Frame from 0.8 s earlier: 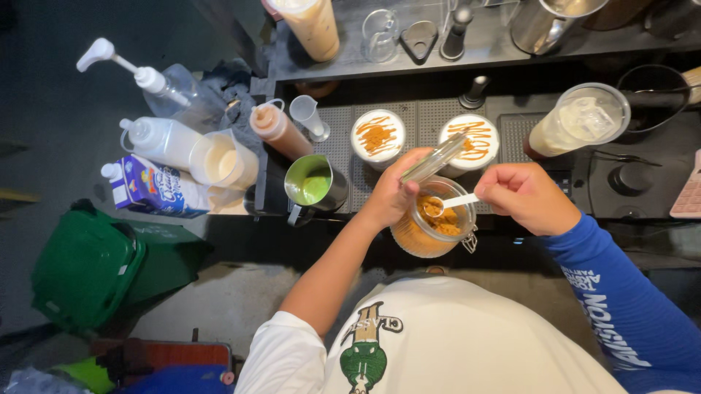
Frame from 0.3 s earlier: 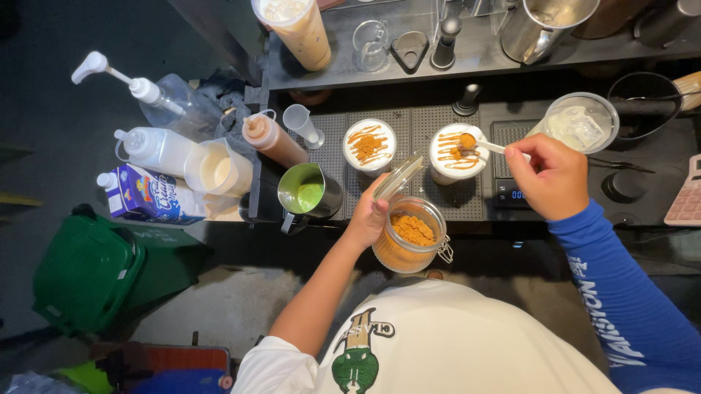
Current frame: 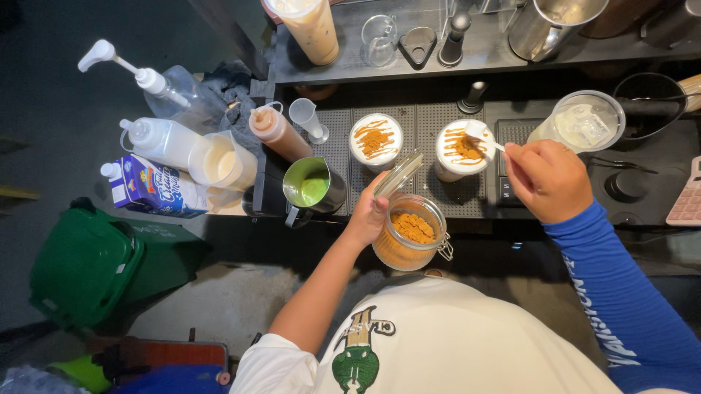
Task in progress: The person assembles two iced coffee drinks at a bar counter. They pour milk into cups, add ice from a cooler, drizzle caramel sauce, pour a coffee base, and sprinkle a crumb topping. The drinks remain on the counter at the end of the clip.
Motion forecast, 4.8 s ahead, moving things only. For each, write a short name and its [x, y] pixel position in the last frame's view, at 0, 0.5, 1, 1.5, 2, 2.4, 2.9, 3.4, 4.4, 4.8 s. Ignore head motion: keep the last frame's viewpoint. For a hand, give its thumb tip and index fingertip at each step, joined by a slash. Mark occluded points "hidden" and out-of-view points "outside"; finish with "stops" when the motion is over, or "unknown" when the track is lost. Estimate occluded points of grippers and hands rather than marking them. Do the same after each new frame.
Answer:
glass clip-top jar of crumbs: [409, 232] [417, 224] [428, 222] [430, 221] [419, 226] [406, 231] [369, 236] [353, 233] [357, 230] [357, 227]
small white measuring spoon: [487, 138] [429, 224] [443, 221] [494, 140] [491, 136] [498, 128] [391, 130] [368, 221] [390, 229] [408, 154]
left hand: [378, 203]/[407, 174] [416, 193]/[434, 164] [418, 184]/[443, 157] [394, 192]/[421, 159] [383, 199]/[408, 161] [367, 209]/[392, 172] [320, 222]/[352, 186] [313, 229]/[354, 172] [325, 210]/[371, 169] [313, 211]/[347, 168]
right hand: [507, 159]/[508, 149] [442, 235]/[441, 226] [462, 210]/[463, 220] [522, 144]/[522, 148] [516, 146]/[520, 146] [522, 135]/[524, 140] [411, 148]/[408, 139] [403, 223]/[394, 213] [404, 214]/[411, 223] [432, 147]/[432, 152]

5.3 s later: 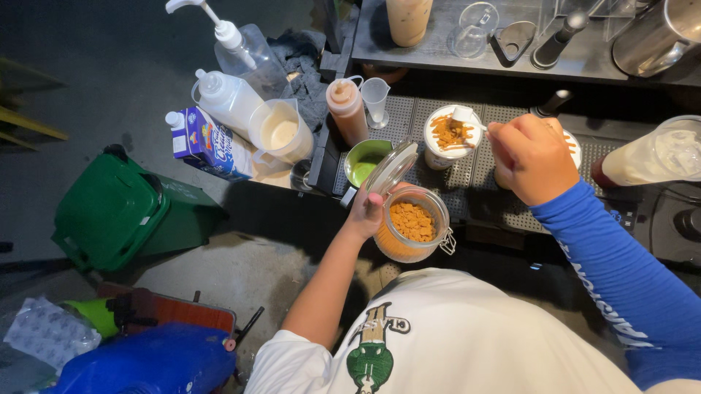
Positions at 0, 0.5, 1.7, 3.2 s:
glass clip-top jar of crumbs: [411, 223] [412, 223] [419, 296] outside
small white measuring spoon: [474, 121] [477, 155] hidden hidden
left hand: [372, 203]/[406, 170] [373, 198]/[406, 164] [412, 314]/[437, 270] outside
right hand: [492, 142]/[492, 133] [501, 186]/[500, 173] [454, 306]/[455, 291] outside

